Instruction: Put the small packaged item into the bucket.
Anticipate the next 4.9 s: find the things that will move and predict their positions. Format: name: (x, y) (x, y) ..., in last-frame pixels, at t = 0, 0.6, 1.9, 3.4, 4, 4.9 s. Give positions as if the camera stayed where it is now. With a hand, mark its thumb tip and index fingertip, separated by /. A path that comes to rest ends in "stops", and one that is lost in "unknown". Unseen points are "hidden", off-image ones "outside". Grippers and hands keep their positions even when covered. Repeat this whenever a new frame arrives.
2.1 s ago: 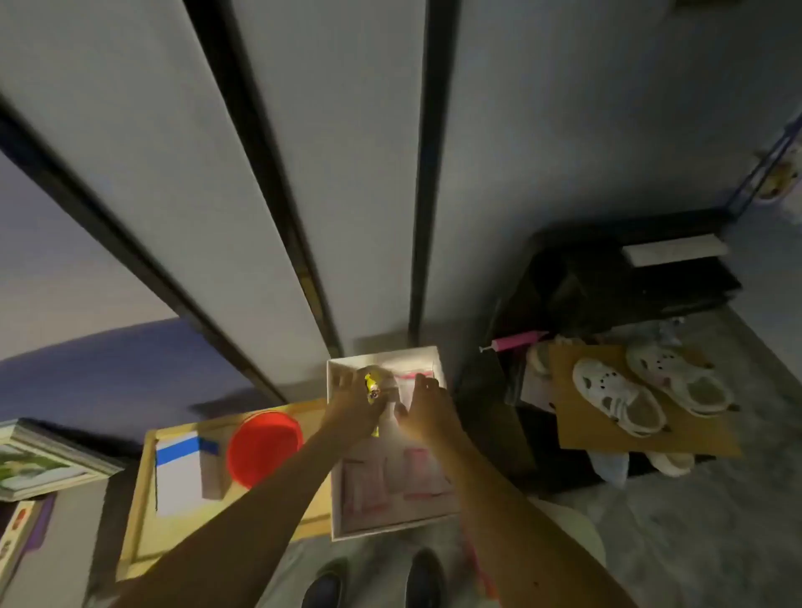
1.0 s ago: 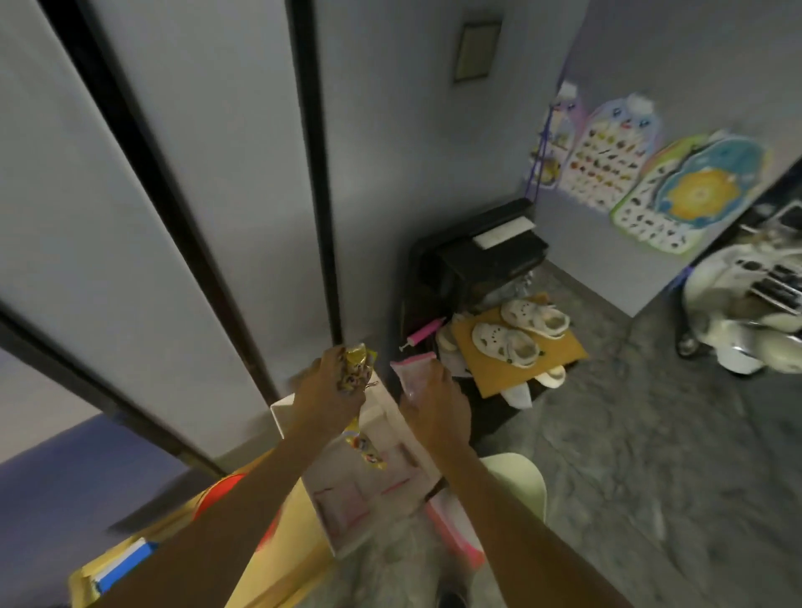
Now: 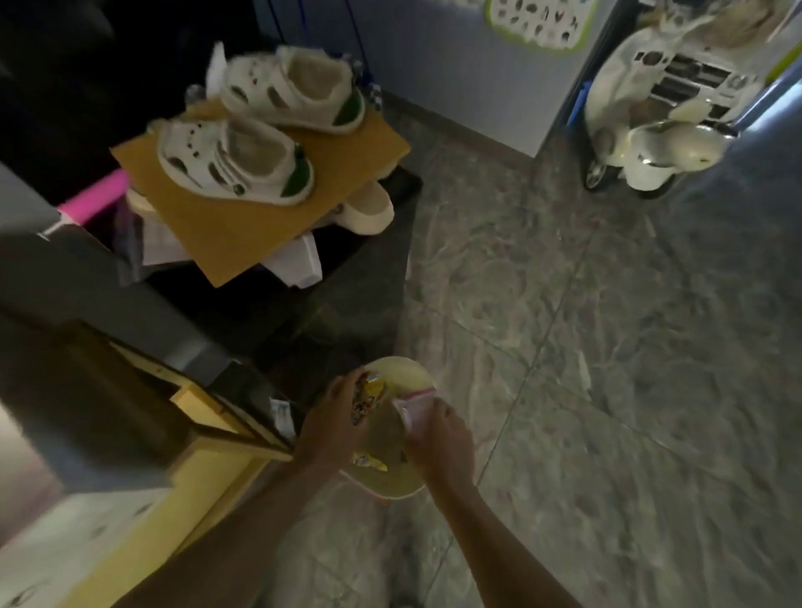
yellow snack wrappers: (367, 395) (362, 420) (354, 447) stops
small pink clear packet: (415, 409) (384, 453) (384, 453) (384, 453) (384, 453) hidden
small pink clear packet: outside outside outside outside outside (368, 416)
small pink clear packet: (43, 489) (43, 489) (43, 489) outside outside (405, 414)
left hand: (378, 408)/(364, 367) (369, 429)/(351, 381) unknown
right hand: (401, 405)/(423, 407) (383, 433)/(415, 409) unknown

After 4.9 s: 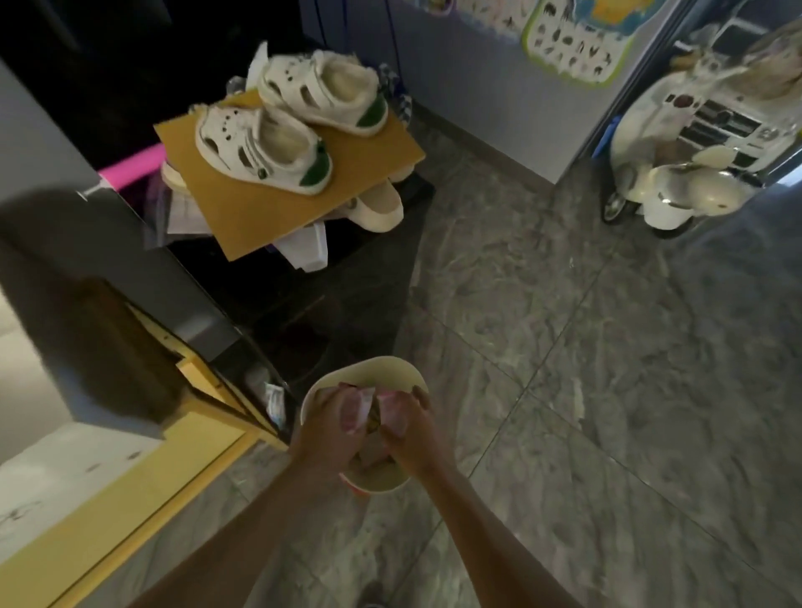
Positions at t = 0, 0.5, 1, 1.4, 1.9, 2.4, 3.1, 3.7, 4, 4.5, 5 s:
small pink clear packet: (356, 407) (356, 455) (356, 455) hidden hidden hidden hidden hidden hidden hidden hidden
small pink clear packet: (392, 411) (384, 453) (384, 453) hidden hidden hidden hidden hidden hidden hidden hidden
white carton with blue stripe: outside outside outside outside outside outside outside hidden outside (329, 360) (352, 399)
red plastic cup: outside outside outside outside outside outside outside hidden outside (439, 352) (395, 399)
left hand: (371, 410)/(363, 393) (364, 409)/(345, 365) outside unknown
right hand: (379, 423)/(391, 387) (374, 416)/(406, 374) (249, 127)/(421, 56) unknown

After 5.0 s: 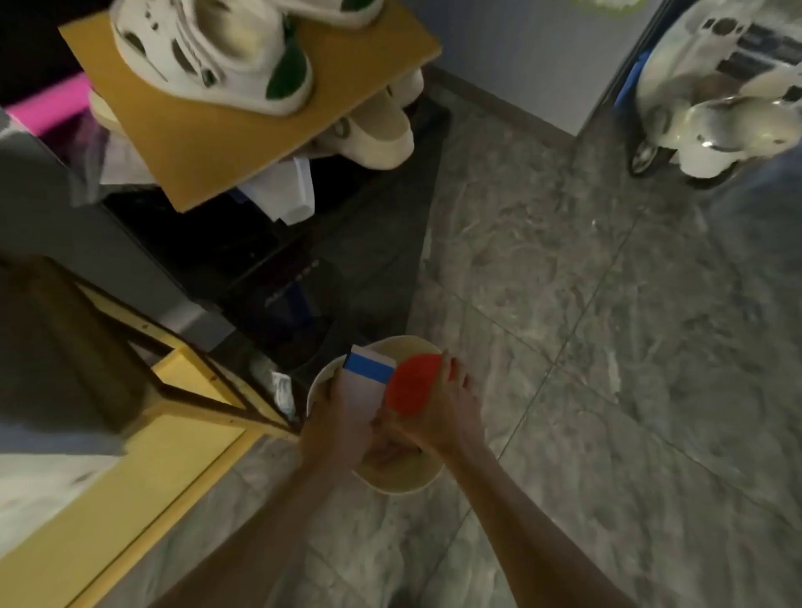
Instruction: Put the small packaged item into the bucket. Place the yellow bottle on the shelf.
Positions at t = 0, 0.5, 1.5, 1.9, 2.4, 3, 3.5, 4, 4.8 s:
white carton with blue stripe: (363, 386) (369, 402) stops
red plastic cup: (414, 385) (396, 438) stops
left hand: (378, 410)/(352, 389) (376, 415)/(333, 352) unknown
right hand: (373, 411)/(451, 345) (384, 418)/(447, 363) unknown

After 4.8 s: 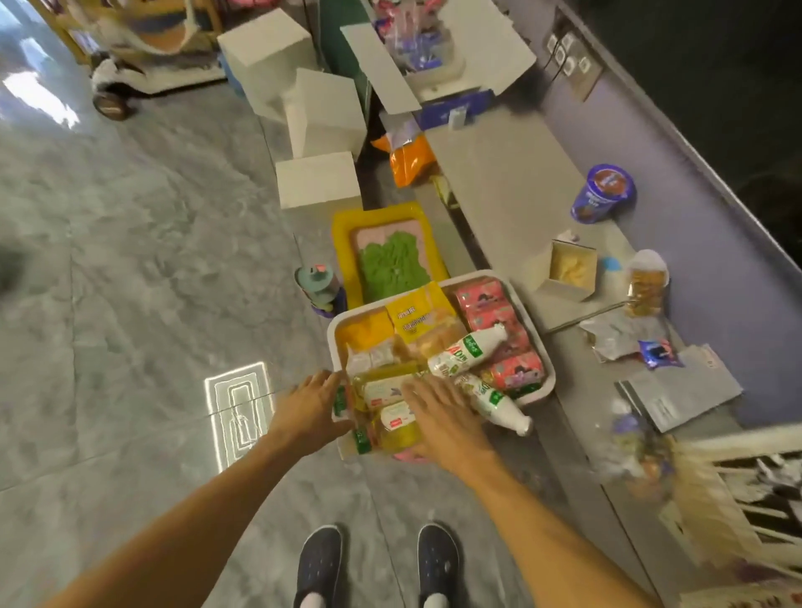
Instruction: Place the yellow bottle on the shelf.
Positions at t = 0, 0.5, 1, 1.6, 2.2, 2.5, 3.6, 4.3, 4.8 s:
yellow drink bottle: (382, 390) (383, 386) (377, 374) hidden hidden hidden outside outside outside
yellow drink bottle: (391, 426) (396, 425) (455, 382) hidden hidden hidden outside outside outside
left hand: (363, 422)/(347, 369) (354, 406)/(349, 383) (364, 376)/(359, 333) unknown
right hand: (402, 465)/(409, 388) (412, 456)/(416, 390) (430, 422)/(475, 352) unknown

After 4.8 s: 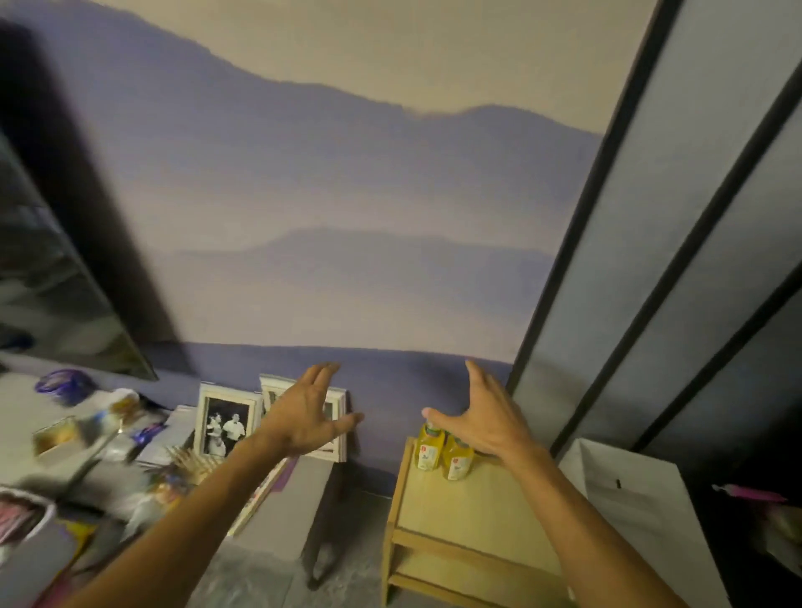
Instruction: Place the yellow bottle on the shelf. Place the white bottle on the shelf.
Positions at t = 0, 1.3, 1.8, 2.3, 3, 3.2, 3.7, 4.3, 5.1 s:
small white bottle: outside outside outside outside outside outside (17, 477) (375, 521) (490, 452)
small white bottle: outside outside outside outside outside outside (67, 513) (458, 580) (532, 464)
left hand: (366, 409)/(341, 359) outside outside outside outside outside (6, 516)/(43, 441) (379, 553)/(392, 493) (493, 465)/(492, 438)
right hand: (424, 408)/(471, 356) outside outside outside/(0, 565) outside outside (45, 512)/(108, 481) (438, 569)/(476, 551) (516, 466)/(530, 463)

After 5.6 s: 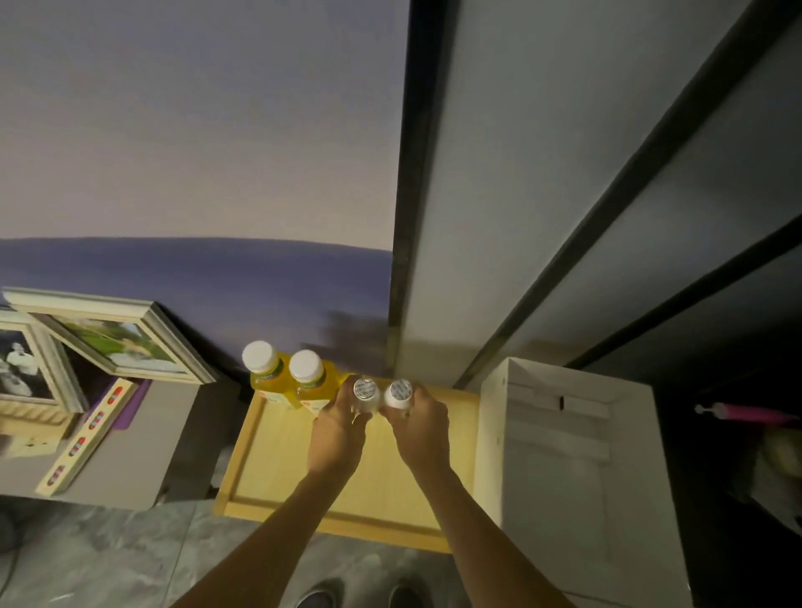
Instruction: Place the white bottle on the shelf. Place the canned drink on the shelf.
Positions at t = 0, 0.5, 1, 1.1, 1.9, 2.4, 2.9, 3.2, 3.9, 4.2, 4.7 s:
left hand: (369, 416)/(361, 380) (384, 415)/(360, 362) (288, 312)/(264, 171) (206, 302)/(182, 114) unknown
right hand: (381, 406)/(397, 395) (387, 407)/(427, 375) (476, 356)/(614, 228) (475, 372)/(670, 194) unknown

